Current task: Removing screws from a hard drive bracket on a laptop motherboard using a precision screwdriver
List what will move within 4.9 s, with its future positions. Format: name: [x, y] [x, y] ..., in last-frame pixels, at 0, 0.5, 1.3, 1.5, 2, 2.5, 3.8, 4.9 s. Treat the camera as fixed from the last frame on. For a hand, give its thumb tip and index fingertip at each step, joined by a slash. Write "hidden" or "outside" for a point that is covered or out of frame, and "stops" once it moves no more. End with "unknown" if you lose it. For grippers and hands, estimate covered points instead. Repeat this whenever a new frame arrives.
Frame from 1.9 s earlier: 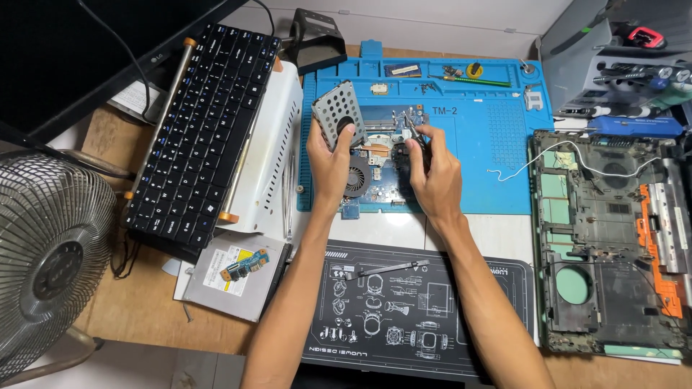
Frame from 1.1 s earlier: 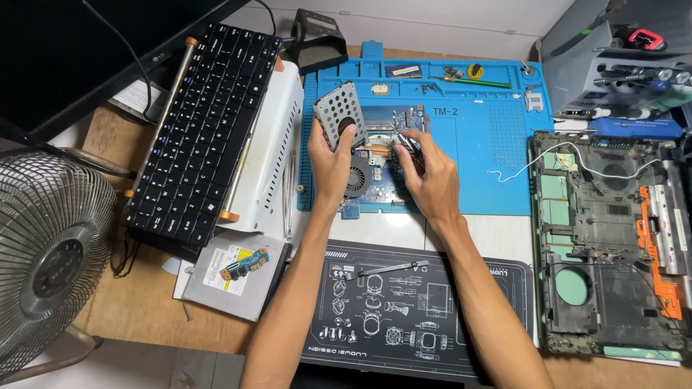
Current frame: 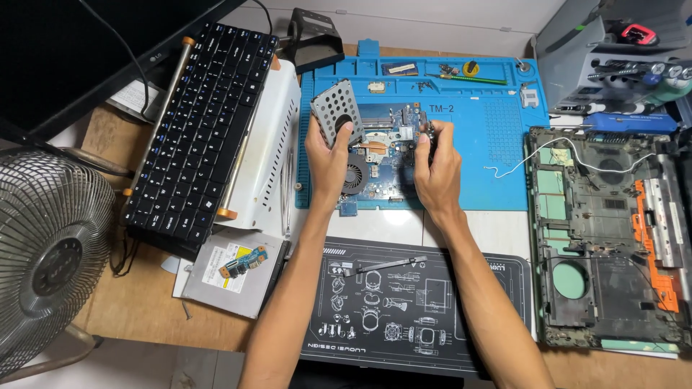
hard drive in perforated metal bracket: [337, 112] [349, 128] [346, 127] stops
black and silver precision screwdriver: [428, 136] [428, 135] [424, 136] [423, 134] [411, 91] [394, 80] [424, 77] [422, 89]
left hand: [350, 124]/[332, 102] [353, 125]/[340, 110] [341, 123]/[330, 109] [339, 122]/[327, 108] [335, 121]/[325, 108] [336, 120]/[326, 110] [342, 121]/[327, 106] [343, 123]/[331, 111]
right hand: [427, 137]/[422, 133] [420, 135]/[419, 121] [418, 136]/[420, 126] [418, 140]/[421, 128] [405, 100]/[404, 92] [385, 86]/[389, 85] [417, 89]/[417, 81] [411, 89]/[411, 78]

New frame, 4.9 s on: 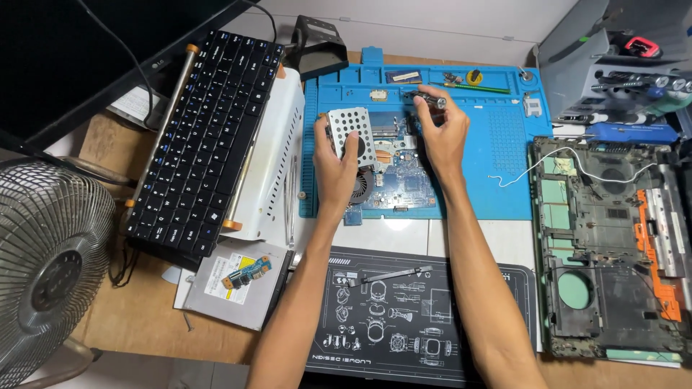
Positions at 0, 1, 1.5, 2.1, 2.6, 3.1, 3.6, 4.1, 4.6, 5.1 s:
black and silver precision screwdriver: [429, 99] [421, 106] [406, 117] stops
left hand: [351, 133]/[337, 120] [363, 129]/[359, 109] [374, 136]/[376, 133] [369, 134]/[374, 128] [367, 132]/[375, 130] stops
right hand: [418, 99]/[418, 88] [431, 98]/[415, 97] [410, 108]/[394, 110] [410, 110]/[396, 110] [408, 110]/[394, 110] [406, 113]/[395, 112] [405, 114]/[392, 109] stops

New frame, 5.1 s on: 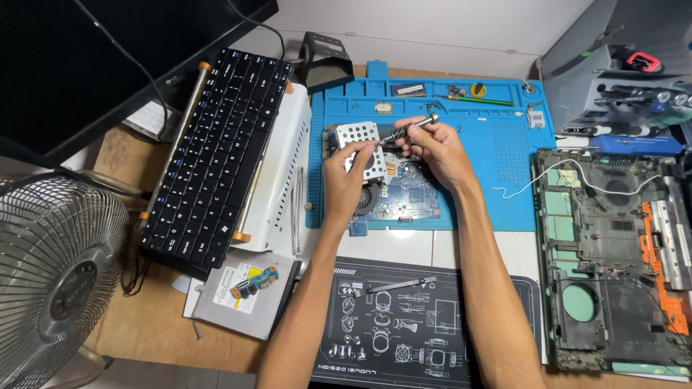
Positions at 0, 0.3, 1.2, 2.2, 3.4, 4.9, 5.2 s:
black and silver precision screwdriver: [407, 130] [406, 130] [409, 132] [409, 132] [429, 114] [416, 118] [417, 119]
left hand: [371, 144]/[379, 141] [371, 144]/[380, 142] [371, 146]/[379, 143] [374, 151]/[380, 147] [356, 143]/[326, 106] [369, 155]/[352, 107] [371, 156]/[354, 108]
right hand: [409, 127]/[398, 121] [409, 127]/[397, 121] [405, 137]/[399, 124] [405, 139]/[402, 124] [430, 116]/[431, 98] [402, 125]/[440, 106] [405, 126]/[441, 106]

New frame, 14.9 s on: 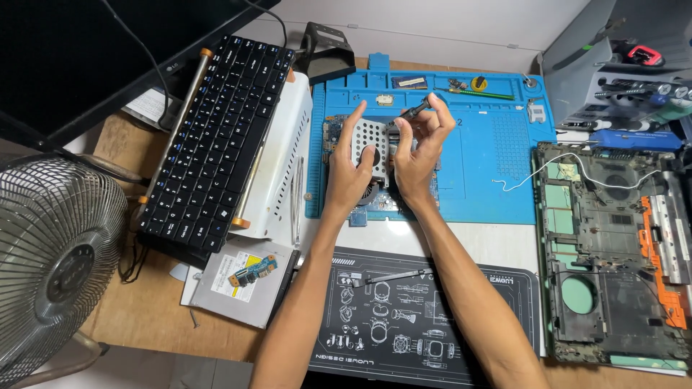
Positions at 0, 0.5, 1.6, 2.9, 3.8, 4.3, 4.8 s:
hard drive in perforated metal bracket: [370, 148] [369, 147] [366, 142] [346, 124] stops
left hand: [369, 147]/[365, 99] [369, 144]/[364, 99] [367, 147]/[359, 99] [357, 140]/[347, 101] stops

